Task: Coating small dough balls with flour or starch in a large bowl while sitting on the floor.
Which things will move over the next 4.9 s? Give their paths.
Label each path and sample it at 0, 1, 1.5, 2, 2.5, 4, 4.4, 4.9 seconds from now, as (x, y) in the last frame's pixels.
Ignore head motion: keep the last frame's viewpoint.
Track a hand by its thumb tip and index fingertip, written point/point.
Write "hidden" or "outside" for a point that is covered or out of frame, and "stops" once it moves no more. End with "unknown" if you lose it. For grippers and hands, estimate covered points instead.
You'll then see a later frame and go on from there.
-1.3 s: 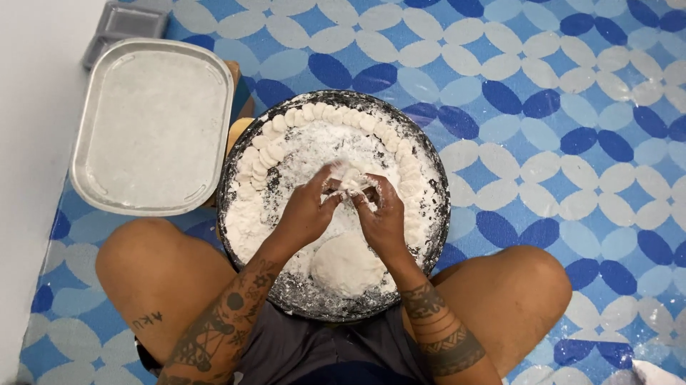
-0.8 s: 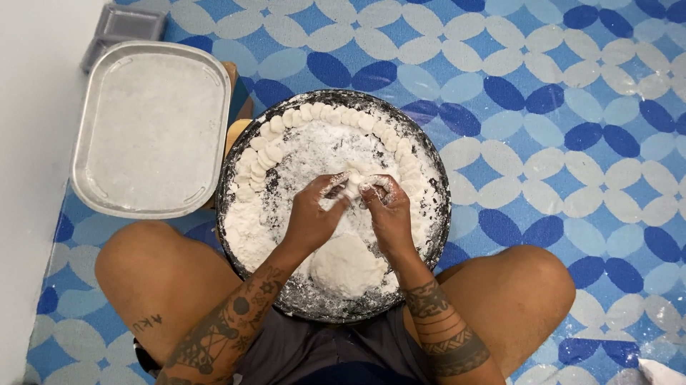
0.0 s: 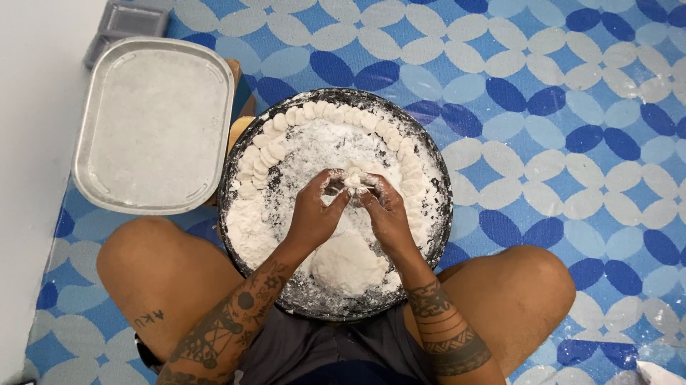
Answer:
small floured dough ball: (353, 183) (243, 198) (246, 190) stops
small floured dough ball: hidden (347, 189) (318, 203) (365, 194) (365, 189) (363, 198) (356, 184) (360, 187)
left hand: (346, 194)/(331, 176) (267, 215)/(265, 212) (299, 219)/(307, 205) (354, 203)/(350, 166) (357, 194)/(358, 188) (357, 208)/(359, 185) (348, 187)/(347, 187) (349, 195)/(347, 184)
right hand: (361, 195)/(357, 178) (341, 202)/(336, 190) (327, 211)/(324, 190) (380, 190)/(384, 175) (372, 194)/(375, 177) (377, 195)/(371, 195) (354, 197)/(358, 182) (369, 195)/(378, 167)

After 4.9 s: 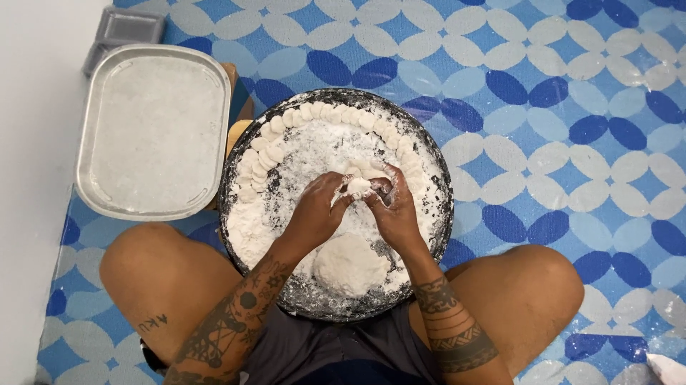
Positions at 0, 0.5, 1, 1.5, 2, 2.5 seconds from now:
left hand: (348, 197)/(346, 185) (350, 197)/(330, 173) (345, 190)/(337, 178) (350, 199)/(342, 177) (337, 187)/(343, 183) (340, 190)/(340, 188)
right hand: (368, 196)/(377, 168) (370, 197)/(368, 186) (371, 197)/(372, 187) (374, 203)/(364, 195) (351, 197)/(369, 173) (356, 198)/(360, 180)

